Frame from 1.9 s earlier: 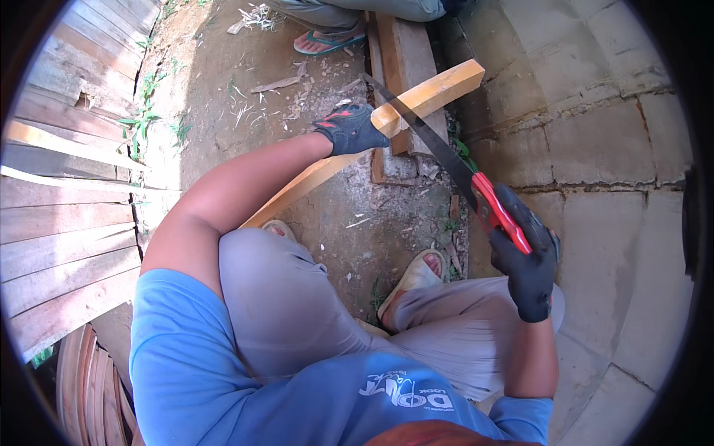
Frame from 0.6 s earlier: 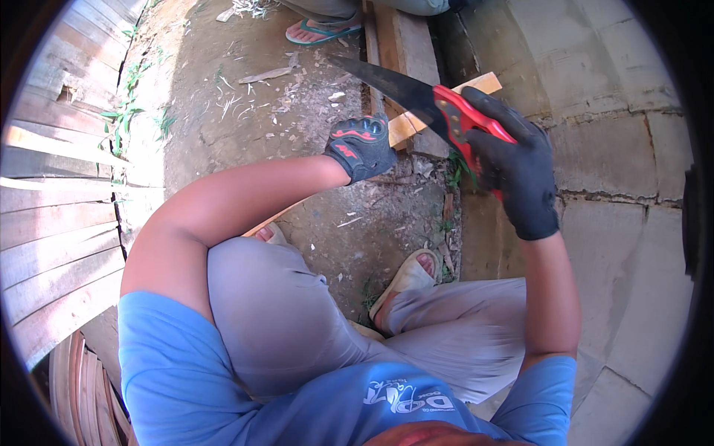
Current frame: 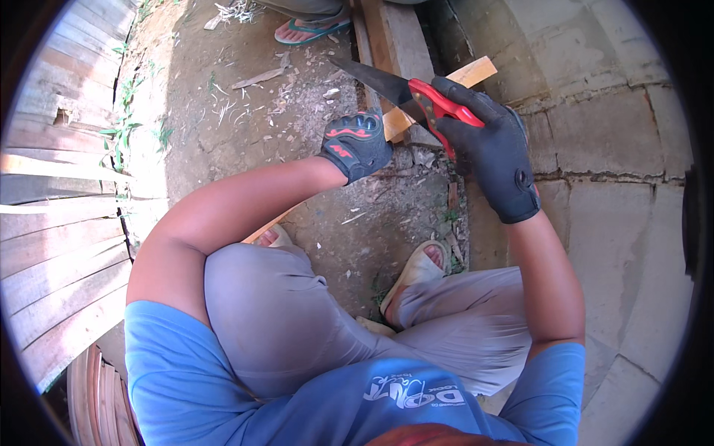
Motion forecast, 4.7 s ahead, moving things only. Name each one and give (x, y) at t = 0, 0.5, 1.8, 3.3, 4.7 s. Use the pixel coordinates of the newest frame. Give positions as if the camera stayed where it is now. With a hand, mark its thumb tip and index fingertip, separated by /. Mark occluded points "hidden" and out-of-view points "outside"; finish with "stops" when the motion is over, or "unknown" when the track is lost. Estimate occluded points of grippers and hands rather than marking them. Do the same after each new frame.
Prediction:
hand saw with red handle: (402, 94) (415, 101) (457, 60) (388, 81) (440, 140)
long tapered wooden stave: (287, 213) (294, 208) (302, 196) (395, 117) (314, 189)
right hand: (444, 131)/(437, 99) (459, 152)/(453, 138) (501, 137)/(492, 88) (424, 120)/(422, 92) (486, 200)/(488, 155)

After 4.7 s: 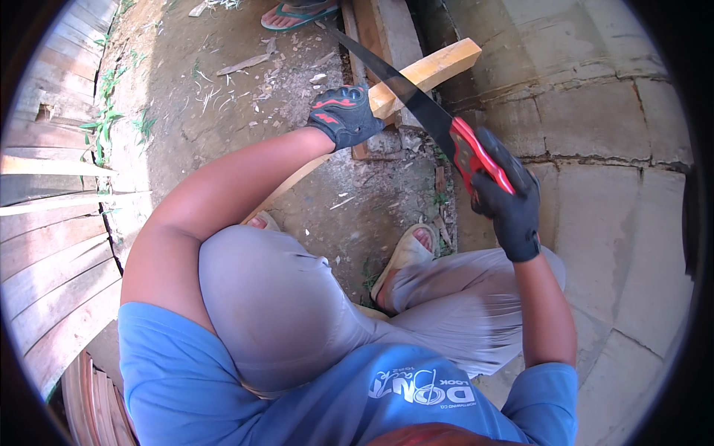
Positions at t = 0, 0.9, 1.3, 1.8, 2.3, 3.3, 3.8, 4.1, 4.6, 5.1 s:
hand saw with red handle: (435, 120) (434, 107) (368, 53) (371, 57) (415, 97) (413, 83) (417, 86) (420, 48) (373, 81) (367, 92)
long tapered wooden stave: (303, 173) (300, 177) (289, 189) (388, 102) (302, 177) (298, 174) (375, 96) (252, 188) (257, 200) (261, 196)
left hand: (384, 122)/(360, 102) (376, 122)/(359, 103) (379, 124)/(363, 103) (378, 124)/(363, 104) (382, 124)/(361, 103) (381, 123)/(361, 101) (369, 123)/(352, 96) (350, 120)/(333, 89) (364, 143)/(335, 119) (367, 141)/(343, 121)
right hand: (481, 179)/(482, 136) (491, 163)/(484, 116) (403, 78)/(402, 50) (409, 90)/(403, 69) (463, 151)/(455, 110) (465, 125)/(452, 97) (464, 140)/(463, 95) (458, 103)/(455, 61) (402, 111)/(398, 73) (403, 127)/(406, 88)

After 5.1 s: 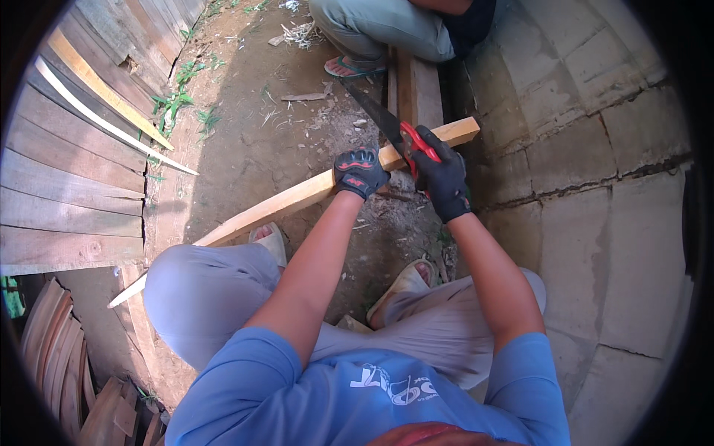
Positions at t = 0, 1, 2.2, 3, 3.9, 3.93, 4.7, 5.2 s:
hand saw with red handle: (393, 128) (430, 179) (435, 185) (415, 154) (388, 123) (389, 122) (460, 183) (393, 129)
right hand: (414, 156)/(420, 130) (465, 229)/(466, 205) (473, 227)/(474, 196) (444, 191)/(448, 162) (412, 155)/(409, 137) (412, 156)/(408, 140) (488, 243)/(498, 208) (414, 161)/(422, 136)

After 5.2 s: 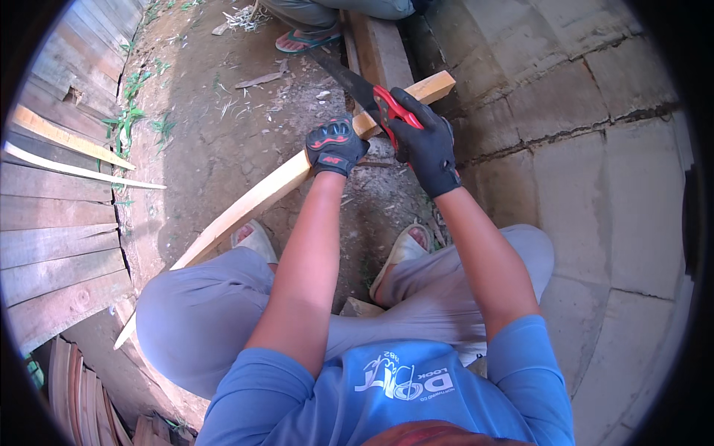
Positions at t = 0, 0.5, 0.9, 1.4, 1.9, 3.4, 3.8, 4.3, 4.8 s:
hand saw with red handle: (365, 95) (366, 95) (401, 130) (384, 124) (368, 98) (426, 154) (434, 148) (422, 136) (366, 105)
left hand: (362, 144)/(348, 130) (359, 142)/(349, 129) (360, 138)/(349, 126) (354, 140)/(345, 128) (363, 142)/(347, 126) (367, 145)/(345, 114) (366, 142)/(348, 114) (363, 141)/(344, 124) (361, 140)/(348, 125)
right hand: (394, 126)/(398, 98) (390, 123)/(395, 95) (436, 177)/(430, 154) (422, 164)/(420, 131) (396, 128)/(398, 101) (476, 202)/(469, 186) (481, 197)/(480, 183) (469, 169)/(461, 150) (390, 118)/(389, 96)

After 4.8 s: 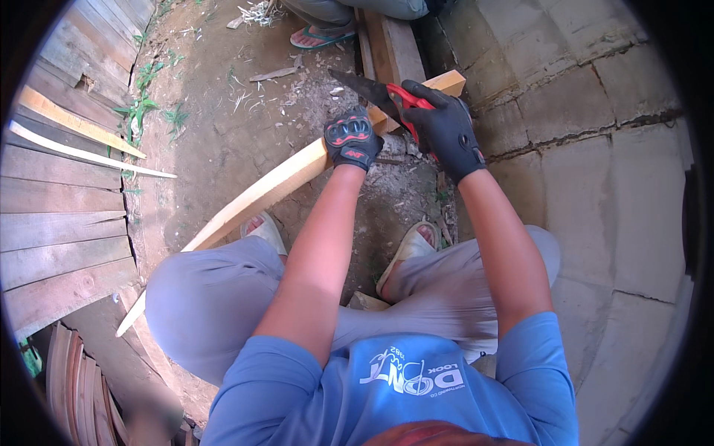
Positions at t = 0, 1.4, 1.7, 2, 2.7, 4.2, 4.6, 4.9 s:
hand saw with red handle: (382, 98) (383, 95) (415, 134) (462, 185) (404, 127) (429, 142) (414, 114) (423, 105)
right hand: (404, 112)/(404, 91) (412, 124)/(416, 101) (449, 173)/(453, 147) (502, 237)/(506, 207) (442, 163)/(438, 138) (478, 187)/(475, 161) (461, 130)/(452, 105) (475, 157)/(468, 119)

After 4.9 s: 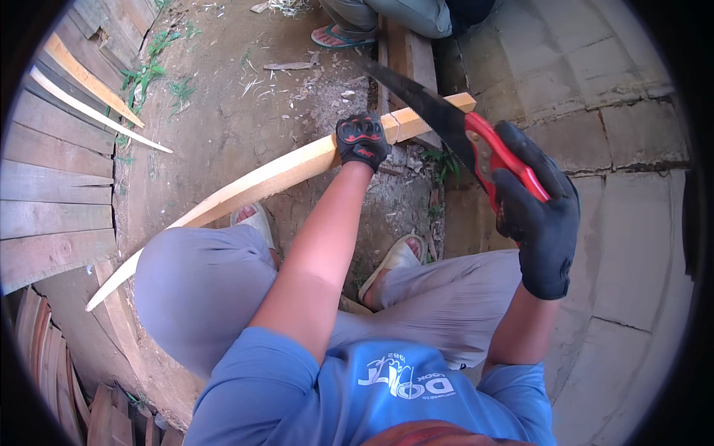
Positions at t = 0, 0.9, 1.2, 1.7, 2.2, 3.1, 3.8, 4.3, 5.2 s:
hand saw with red handle: (452, 126) (397, 91) (391, 85) (388, 92) (396, 97) (395, 99) (396, 100) (401, 103) (450, 202)
right hand: (490, 181)/(490, 146) (414, 116)/(425, 95) (404, 110)/(413, 90) (408, 113)/(415, 96) (416, 120)/(423, 101) (413, 136)/(417, 114) (416, 140)/(416, 116) (412, 138)/(416, 112) (474, 262)/(478, 234)

